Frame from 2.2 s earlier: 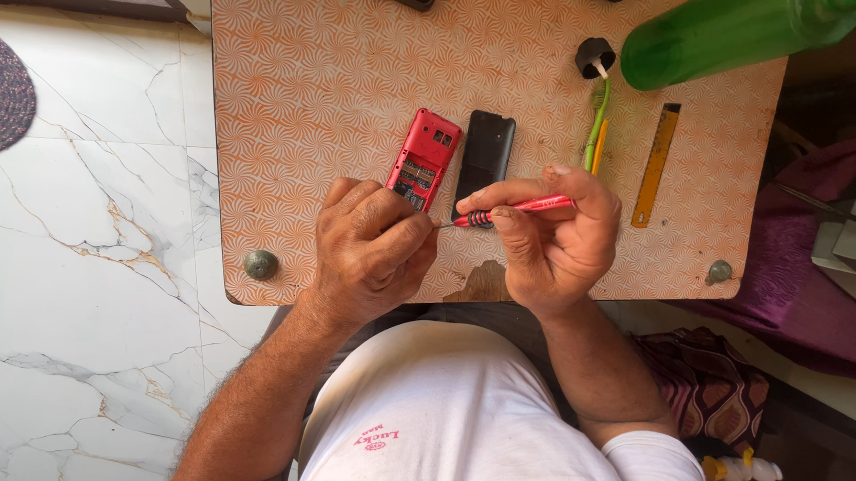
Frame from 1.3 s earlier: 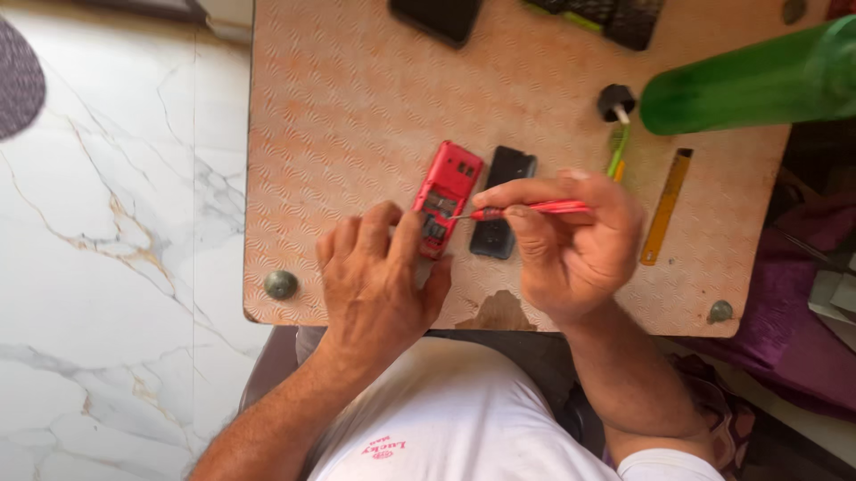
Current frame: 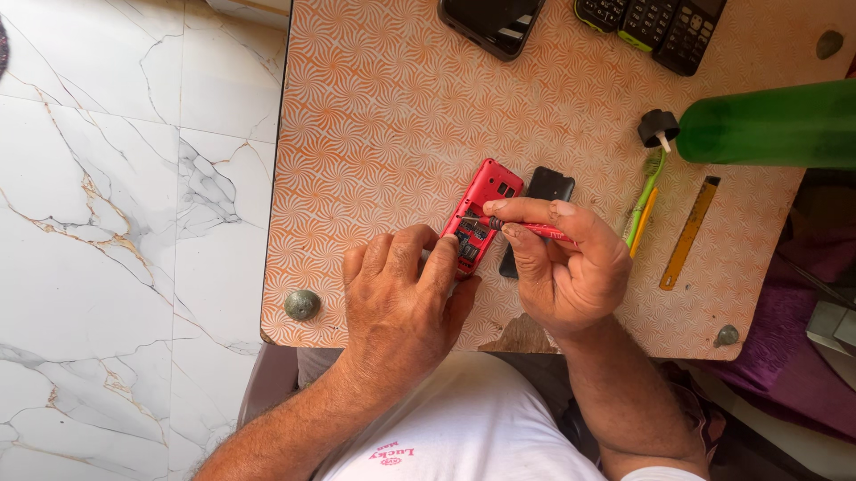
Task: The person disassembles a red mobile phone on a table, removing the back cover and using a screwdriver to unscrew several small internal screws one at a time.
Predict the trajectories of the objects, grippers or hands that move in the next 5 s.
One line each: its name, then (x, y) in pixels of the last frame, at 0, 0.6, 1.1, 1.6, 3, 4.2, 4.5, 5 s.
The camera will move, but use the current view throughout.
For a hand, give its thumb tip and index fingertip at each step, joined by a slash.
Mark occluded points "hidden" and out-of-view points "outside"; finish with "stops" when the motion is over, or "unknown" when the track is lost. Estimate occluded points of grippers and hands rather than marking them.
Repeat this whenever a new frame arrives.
red precision screwdriver: (524, 228) (514, 228) (510, 226) (499, 226) (476, 218) stops
right hand: (518, 233)/(553, 199) (501, 228)/(510, 208) (489, 223)/(526, 196) (471, 235)/(513, 210) (474, 230)/(498, 204) (482, 215)/(498, 194) (486, 220)/(495, 201) (488, 216)/(493, 186)

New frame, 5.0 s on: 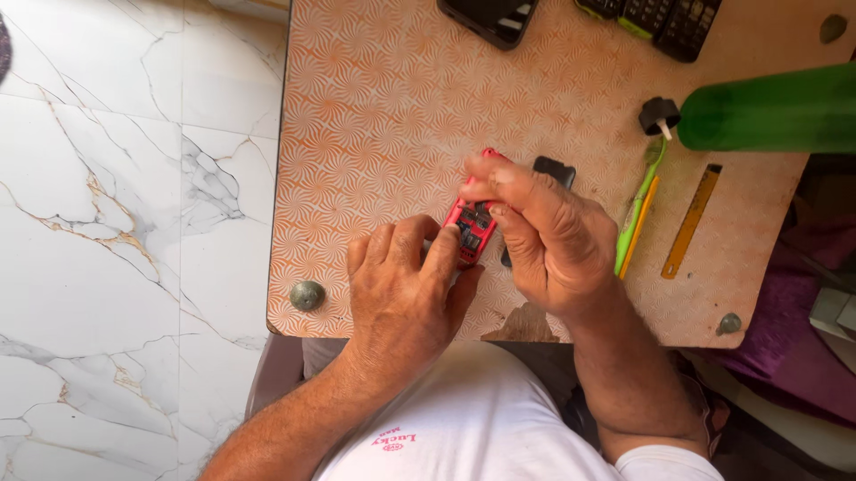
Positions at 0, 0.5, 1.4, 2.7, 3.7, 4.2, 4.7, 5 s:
red precision screwdriver: (484, 208) (485, 210) hidden (561, 208) (602, 244) (604, 260) (596, 261) (593, 261)
left hand: (473, 270)/(454, 225) (475, 274)/(455, 228) (472, 272)/(454, 228) (471, 272)/(457, 233) (473, 276)/(475, 248) (506, 289)/(521, 270) (508, 288)/(516, 283) (505, 287)/(509, 288)
right hand: (492, 204)/(498, 173) (487, 212)/(505, 182) (491, 205)/(500, 185) (552, 208)/(555, 190) (587, 239)/(631, 211) (608, 254)/(645, 216) (603, 255)/(636, 215) (596, 257)/(633, 219)

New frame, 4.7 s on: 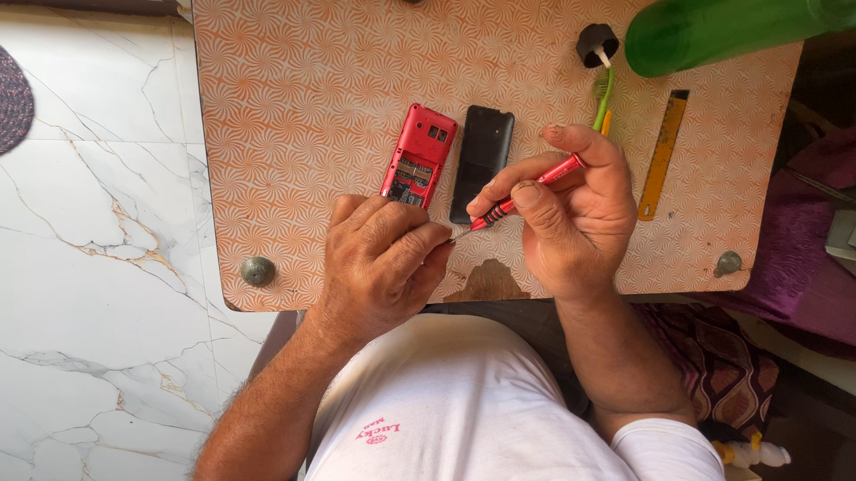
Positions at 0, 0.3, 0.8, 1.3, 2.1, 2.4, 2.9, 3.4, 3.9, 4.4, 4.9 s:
red precision screwdriver: (522, 198) (517, 198) (512, 204) (517, 208) (511, 211) (508, 215) (525, 124) (519, 112) (516, 112) (512, 111) (503, 119)
left hand: (452, 244)/(447, 234) (449, 243)/(442, 240) (444, 240)/(435, 240) (441, 239)/(434, 239) (439, 236)/(430, 241) (437, 234)/(428, 240) (431, 227)/(410, 169) (423, 218)/(408, 168) stops
right hand: (528, 190)/(551, 140) (520, 194)/(548, 145) (507, 204)/(545, 159) (511, 202)/(551, 160) (506, 208)/(546, 163) (499, 213)/(543, 166) (516, 117)/(558, 69) (507, 113)/(545, 65) (505, 113)/(541, 62) (496, 107)/(533, 60) (488, 124)/(511, 72)

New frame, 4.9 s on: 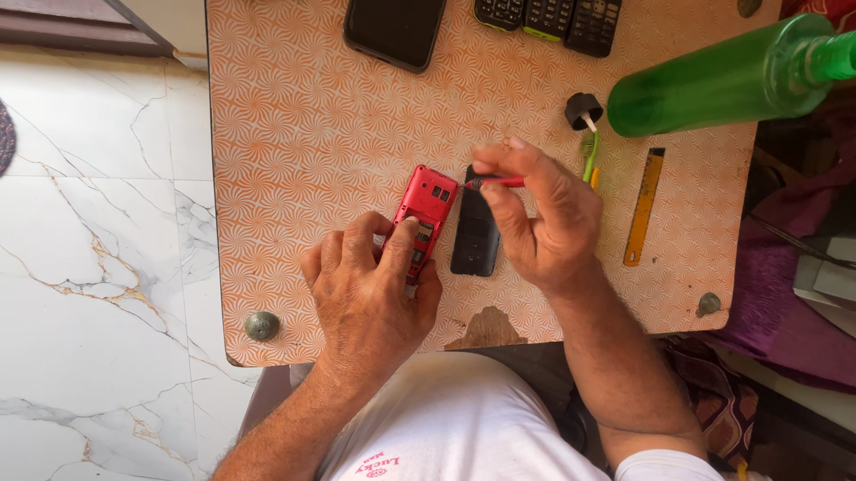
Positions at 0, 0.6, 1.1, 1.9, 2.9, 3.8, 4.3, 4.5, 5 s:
right hand: (488, 184)/(511, 144) (482, 192)/(502, 152) (493, 187)/(514, 146) (504, 173)/(523, 131) (503, 176)/(522, 135) (490, 184)/(517, 141) (511, 175)/(525, 139) (498, 178)/(521, 143) (517, 174)/(535, 131)

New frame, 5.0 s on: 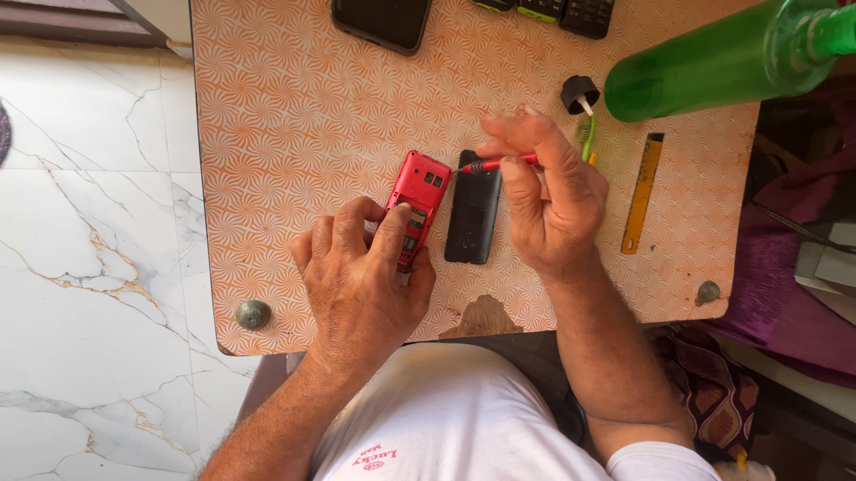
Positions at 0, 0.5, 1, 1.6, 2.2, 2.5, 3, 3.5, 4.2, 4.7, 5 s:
red precision screwdriver: (502, 162) (499, 160) (500, 162) (501, 163) (494, 165) (495, 163) (501, 162) (520, 158) (518, 158) (598, 221) (545, 231)
right hand: (510, 162)/(528, 116) (506, 162)/(523, 123) (496, 160)/(516, 117) (492, 163)/(517, 118) (476, 168)/(496, 132) (477, 168)/(502, 133) (478, 161)/(511, 126) (512, 149)/(553, 113) (517, 146)/(554, 110) (602, 217)/(654, 186) (544, 226)/(577, 201)

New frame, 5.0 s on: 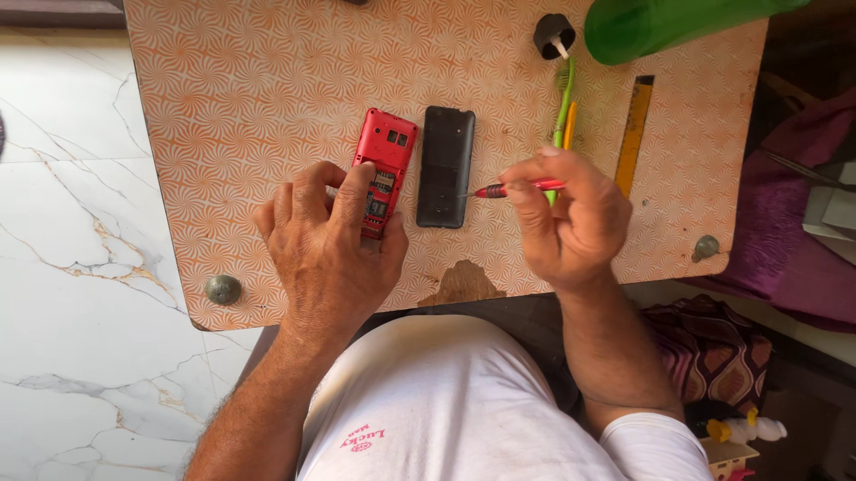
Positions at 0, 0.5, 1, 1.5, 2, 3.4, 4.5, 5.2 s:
red precision screwdriver: (516, 188) (496, 189) (491, 187) (469, 216) (475, 221) (426, 110) (423, 99) (393, 99)
left hand: (394, 217)/(370, 166) (391, 220)/(380, 198) (395, 226)/(394, 221) (410, 234)/(403, 216) (410, 233)/(392, 228) (393, 221)/(365, 174) unknown
right hand: (517, 184)/(548, 152) (489, 182)/(517, 157) (488, 180)/(513, 154) (470, 206)/(495, 170) (478, 217)/(504, 177) (418, 108)/(443, 68) (415, 93)/(435, 54) (378, 106)/(375, 45)

